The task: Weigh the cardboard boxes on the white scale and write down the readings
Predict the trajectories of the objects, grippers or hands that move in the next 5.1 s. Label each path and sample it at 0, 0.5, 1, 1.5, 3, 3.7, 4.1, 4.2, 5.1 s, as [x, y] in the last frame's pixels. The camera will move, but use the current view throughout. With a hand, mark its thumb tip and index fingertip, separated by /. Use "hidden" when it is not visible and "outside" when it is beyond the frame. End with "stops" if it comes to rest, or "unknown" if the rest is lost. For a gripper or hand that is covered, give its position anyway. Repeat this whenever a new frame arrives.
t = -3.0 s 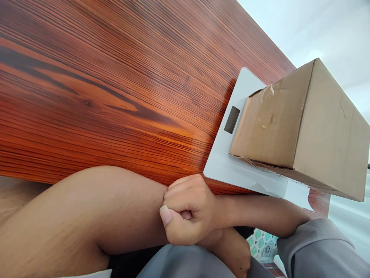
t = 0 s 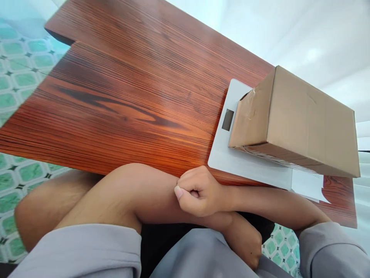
brown cardboard box: [298, 124] [298, 124] [298, 124] [298, 124] [298, 134] [300, 128] [283, 117] [272, 112] [161, 83]
right hand: [175, 194]/[198, 196] [170, 214]/[189, 210] [296, 255]/[285, 247] outside [353, 168]/[325, 140] [360, 164]/[334, 135] [350, 151]/[318, 122] [344, 147]/[312, 116] [241, 104]/[232, 83]

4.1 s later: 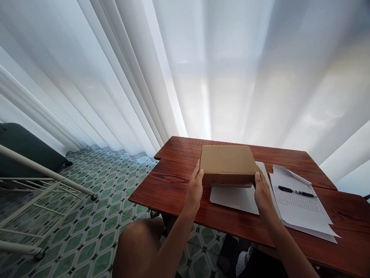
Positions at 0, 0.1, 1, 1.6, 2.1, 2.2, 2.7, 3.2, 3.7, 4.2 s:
brown cardboard box: [228, 164] [222, 164] [188, 164] [185, 167] stops
left hand: [201, 169]/[202, 161] [196, 169]/[197, 161] [162, 174]/[162, 165] [159, 177]/[158, 169] [161, 177]/[160, 170] [161, 177]/[160, 170] [161, 177]/[160, 170] [160, 177]/[159, 170] [170, 180]/[173, 172] [223, 209]/[228, 207]
right hand: [258, 171]/[255, 163] [252, 169]/[249, 162] [209, 164]/[211, 158] [205, 167]/[206, 162] [206, 167]/[206, 162] [206, 167]/[207, 162] [205, 168]/[208, 161] [205, 167]/[208, 161] [205, 167]/[209, 159] [221, 174]/[222, 184]

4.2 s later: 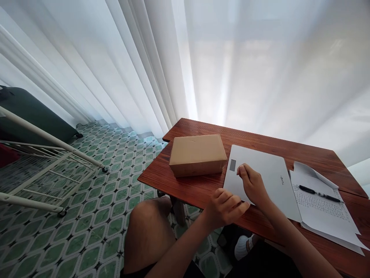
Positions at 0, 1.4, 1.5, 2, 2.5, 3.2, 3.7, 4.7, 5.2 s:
black pen: [319, 194] [319, 194] [319, 194] [316, 191] [365, 214] [356, 217] [352, 214] stops
left hand: [242, 204]/[248, 204] outside outside [349, 264]/[352, 255] [344, 261]/[346, 253] [344, 261]/[342, 253] [344, 261]/[339, 254] stops
right hand: [242, 166]/[240, 177] [342, 191]/[338, 198] [335, 193]/[332, 194] [325, 194]/[324, 193] [341, 197]/[341, 199] [313, 199]/[324, 212] stops

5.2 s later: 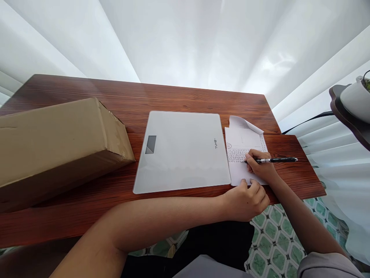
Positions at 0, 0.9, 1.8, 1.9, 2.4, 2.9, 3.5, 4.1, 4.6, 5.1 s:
black pen: [271, 160] [258, 148] [253, 143] stops
left hand: [259, 202]/[258, 195] [260, 202]/[259, 193] [260, 209]/[261, 202] [256, 214]/[258, 206] [185, 204]/[194, 201] [25, 200]/outside outside outside outside outside
right hand: [245, 154]/[250, 164] [260, 145]/[264, 138] [271, 140]/[264, 142] [270, 140]/[263, 142] [273, 140]/[264, 145] [289, 136]/[275, 141] [103, 126]/[119, 107] [76, 139]/[111, 112] [87, 143]/[117, 115] [86, 144]/[116, 117]

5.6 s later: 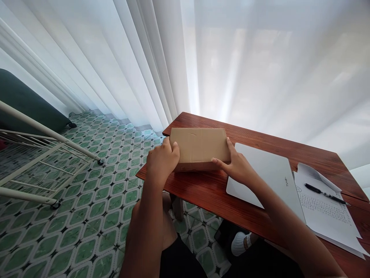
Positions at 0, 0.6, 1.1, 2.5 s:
brown cardboard box: [199, 149] [221, 144] [261, 149] [286, 169]
left hand: [175, 144]/[170, 142] [189, 142]/[185, 129] [228, 147]/[225, 132] [254, 162]/[252, 150]
right hand: [212, 159]/[227, 137] [236, 167]/[247, 138] [276, 171]/[289, 143] [301, 189]/[312, 167]

